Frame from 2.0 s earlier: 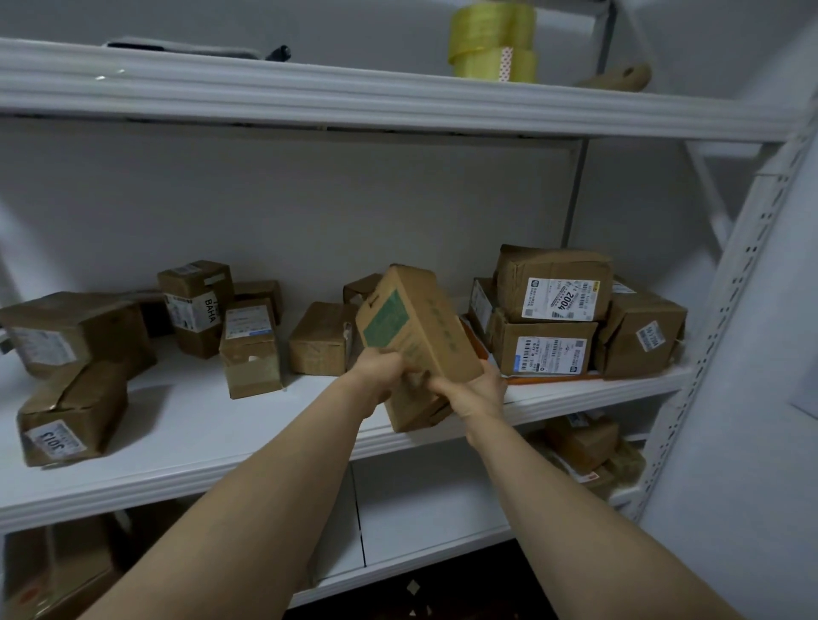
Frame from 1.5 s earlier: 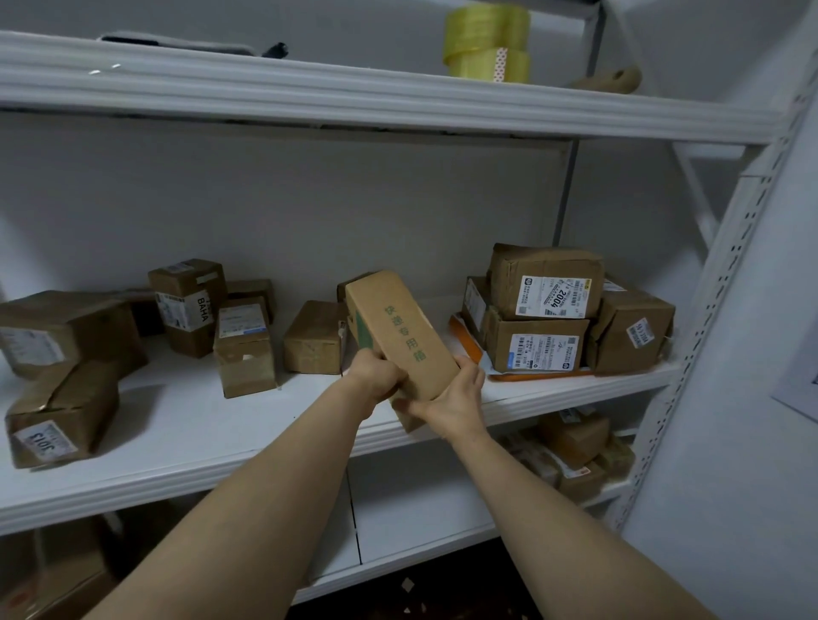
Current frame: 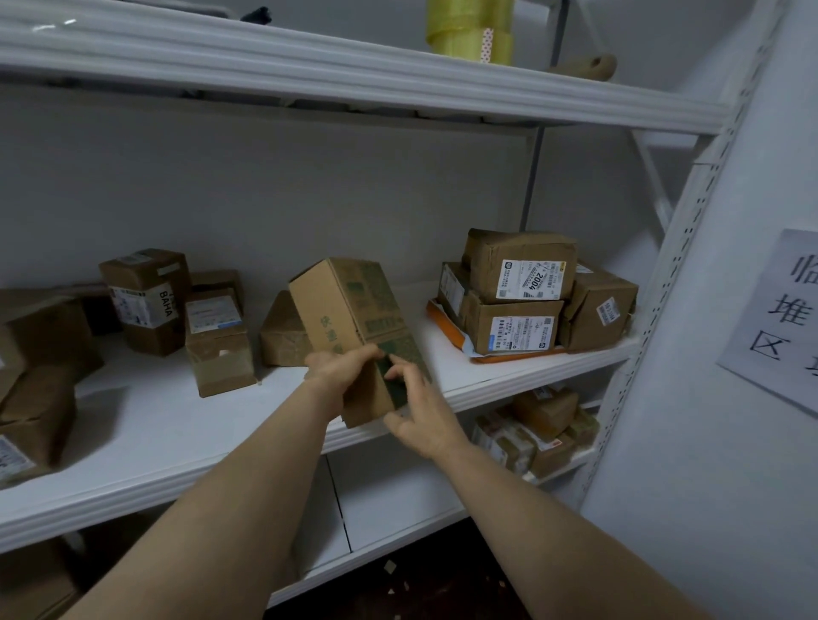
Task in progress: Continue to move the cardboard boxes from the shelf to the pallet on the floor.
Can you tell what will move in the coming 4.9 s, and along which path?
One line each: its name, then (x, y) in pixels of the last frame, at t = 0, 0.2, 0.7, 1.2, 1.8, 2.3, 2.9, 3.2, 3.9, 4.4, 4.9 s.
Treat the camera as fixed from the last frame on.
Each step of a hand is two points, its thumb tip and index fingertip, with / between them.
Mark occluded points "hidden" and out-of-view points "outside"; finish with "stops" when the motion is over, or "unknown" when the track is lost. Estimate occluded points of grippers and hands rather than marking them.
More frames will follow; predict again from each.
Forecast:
cardboard box with green print: (358, 332) (369, 340) (438, 376) (524, 415) (595, 562) (576, 564) (500, 514) (469, 481) (468, 458) (450, 475) (478, 451)
left hand: (386, 348)/(346, 353) (385, 358)/(374, 357) (404, 429)/(397, 384) (498, 480)/(458, 404) (567, 487)/(547, 542) (566, 517)/(536, 541) (478, 512)/(466, 530) (450, 520)/(434, 515) (462, 466)/(454, 472) (453, 439)/(429, 466) (482, 471)/(470, 475)
right hand: (384, 412)/(386, 373) (417, 377)/(423, 360) (485, 327)/(491, 333) (612, 363)/(587, 394) (632, 497)/(624, 507) (625, 561)/(626, 605) (533, 512)/(535, 523) (491, 494)/(512, 497) (481, 468)/(500, 458) (490, 467)/(499, 471) (481, 479)/(507, 458)

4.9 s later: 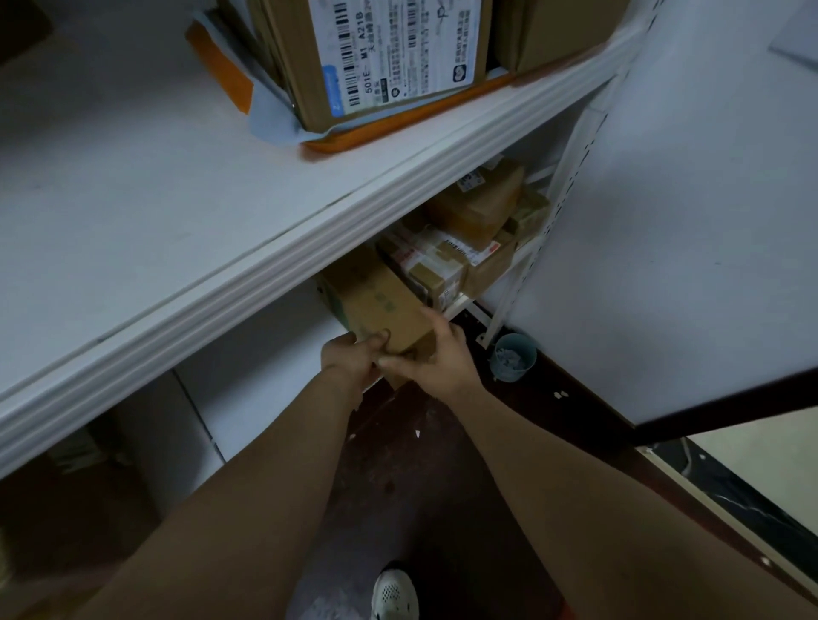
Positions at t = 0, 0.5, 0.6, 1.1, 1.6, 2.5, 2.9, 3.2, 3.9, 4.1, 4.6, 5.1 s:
cardboard box with green print: (377, 304) (386, 287) (385, 289) (379, 327) stops
left hand: (387, 337)/(372, 341) (409, 331)/(399, 305) (414, 336)/(396, 305) (401, 371)/(417, 360) outside outside outside outside outside outside outside outside
right hand: (383, 357)/(422, 304) (413, 338)/(424, 292) (413, 341)/(424, 292) (423, 363)/(421, 314) (28, 403)/outside outside outside outside outside outside outside outside

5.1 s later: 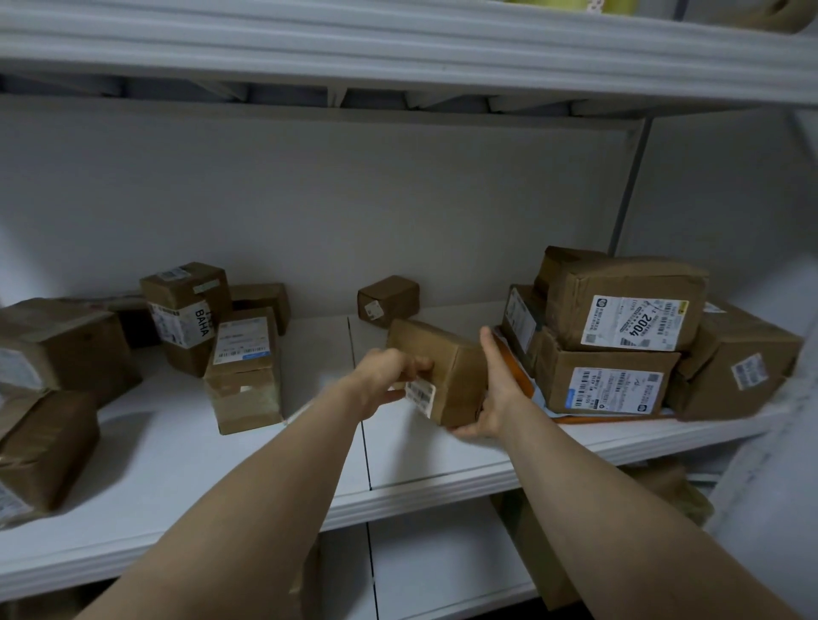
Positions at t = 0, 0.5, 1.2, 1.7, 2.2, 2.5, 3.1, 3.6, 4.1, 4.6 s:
brown box with white labels: (437, 371) (428, 360) (420, 355) (428, 341) (432, 331) (439, 339) (446, 354) (526, 436) outside outside
left hand: (420, 374)/(428, 367) (419, 349)/(401, 364) (428, 371)/(388, 335) (432, 363)/(400, 308) (401, 350)/(409, 304) (398, 352)/(417, 302) (442, 342)/(423, 356) (537, 425)/(497, 431) outside outside
right hand: (474, 331)/(452, 381) (488, 353)/(442, 378) (463, 312)/(468, 335) (471, 309)/(464, 332) (469, 321)/(459, 327) (471, 324)/(462, 338) (482, 359)/(480, 370) (591, 438)/(579, 456) outside outside

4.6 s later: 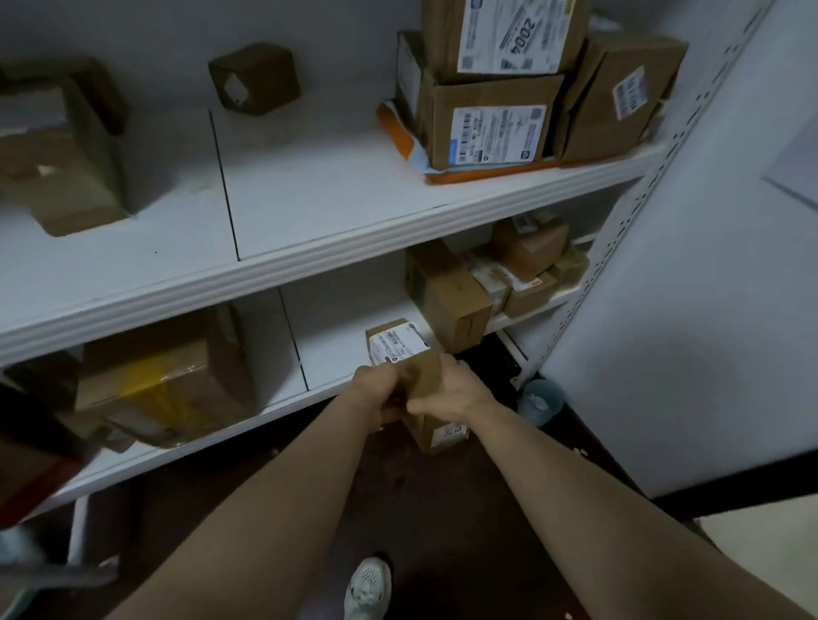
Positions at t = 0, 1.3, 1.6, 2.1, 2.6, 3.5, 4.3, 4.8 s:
brown box with white labels: (414, 381) (406, 299) (402, 312) stops
long taped box with blue-white label: (61, 156) (61, 156) (61, 156) (61, 156) (61, 156) (93, 148) (134, 120) (149, 89)
left hand: (413, 380)/(401, 374) (402, 320)/(406, 315) (422, 302)/(426, 303) (251, 184)/(266, 190) outside (6, 165)/(18, 175) (106, 83)/(94, 123) (62, 16)/(114, 93)
right hand: (400, 411)/(421, 371) (414, 323)/(412, 317) (428, 311)/(429, 306) (304, 214)/(293, 204) (74, 172)/(83, 151) (42, 115)/(115, 109) (108, 92)/(164, 79) (131, 78)/(137, 64)

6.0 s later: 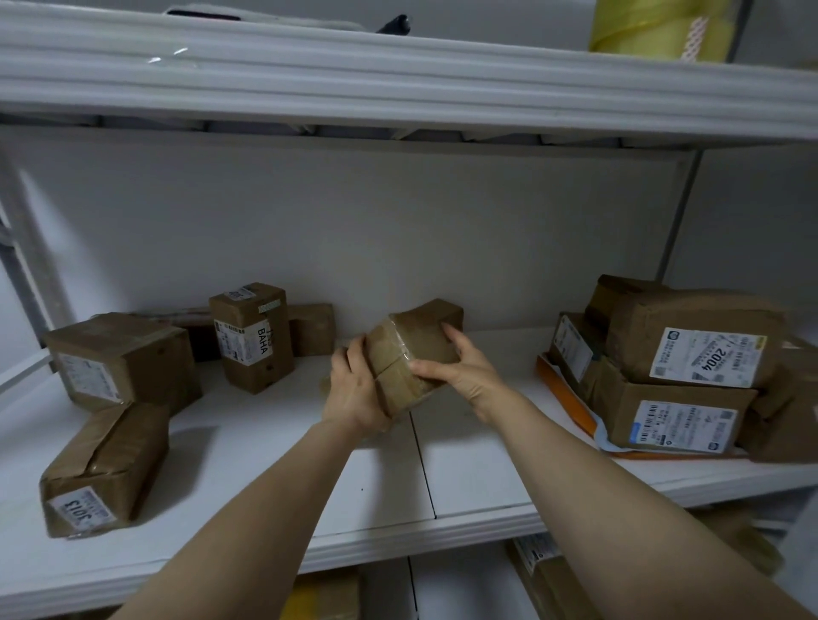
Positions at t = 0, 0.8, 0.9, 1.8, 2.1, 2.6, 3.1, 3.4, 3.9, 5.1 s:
long taped box with blue-white label: (400, 364) (432, 363) (425, 363) (444, 377) (471, 385) (592, 480) outside outside (521, 616) outside
left hand: (406, 422)/(357, 335) (400, 345)/(371, 352) (405, 344)/(366, 329) (422, 409)/(473, 365) (460, 407)/(460, 355) (528, 511)/(557, 463) outside outside outside/(478, 602) outside/(517, 599)
right hand: (409, 369)/(435, 325) (484, 365)/(472, 377) (479, 385)/(471, 387) (487, 362)/(464, 393) (532, 396)/(494, 413) (671, 497)/(611, 509) outside outside outside/(535, 601) (561, 597)/(553, 575)

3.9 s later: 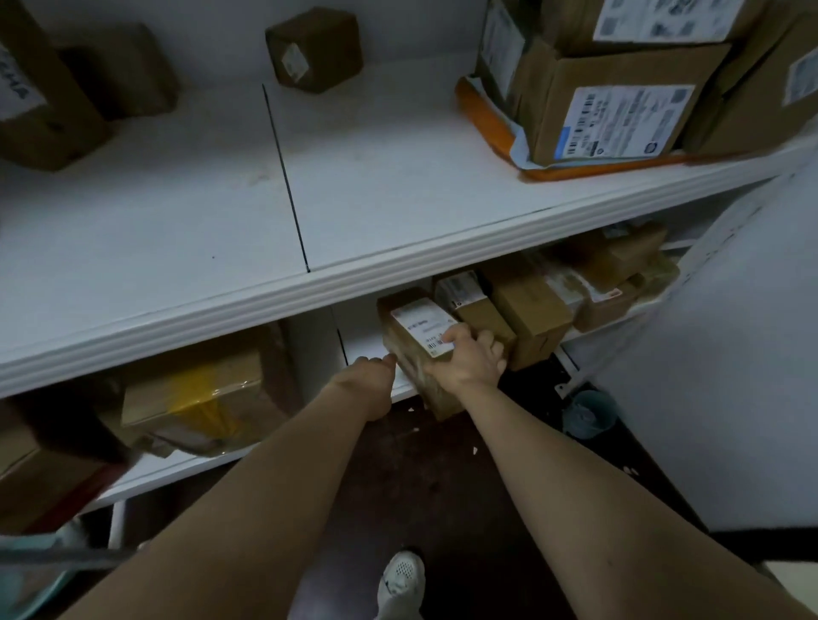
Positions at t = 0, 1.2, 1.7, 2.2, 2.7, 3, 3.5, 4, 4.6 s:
long taped box with blue-white label: (428, 350) (418, 374) (418, 374) hidden hidden hidden hidden hidden hidden
small box labeled 3013: outside outside outside outside outside outside outside outside (32, 96)
left hand: (374, 392)/(389, 348) (397, 359)/(410, 334) (95, 306)/(119, 258) outside outside outside outside outside outside
right hand: (421, 360)/(443, 337) (454, 324)/(450, 307) (179, 275)/(160, 248) outside outside outside/(61, 195) outside/(15, 95) (47, 67)/(67, 84) (9, 122)/(42, 83)

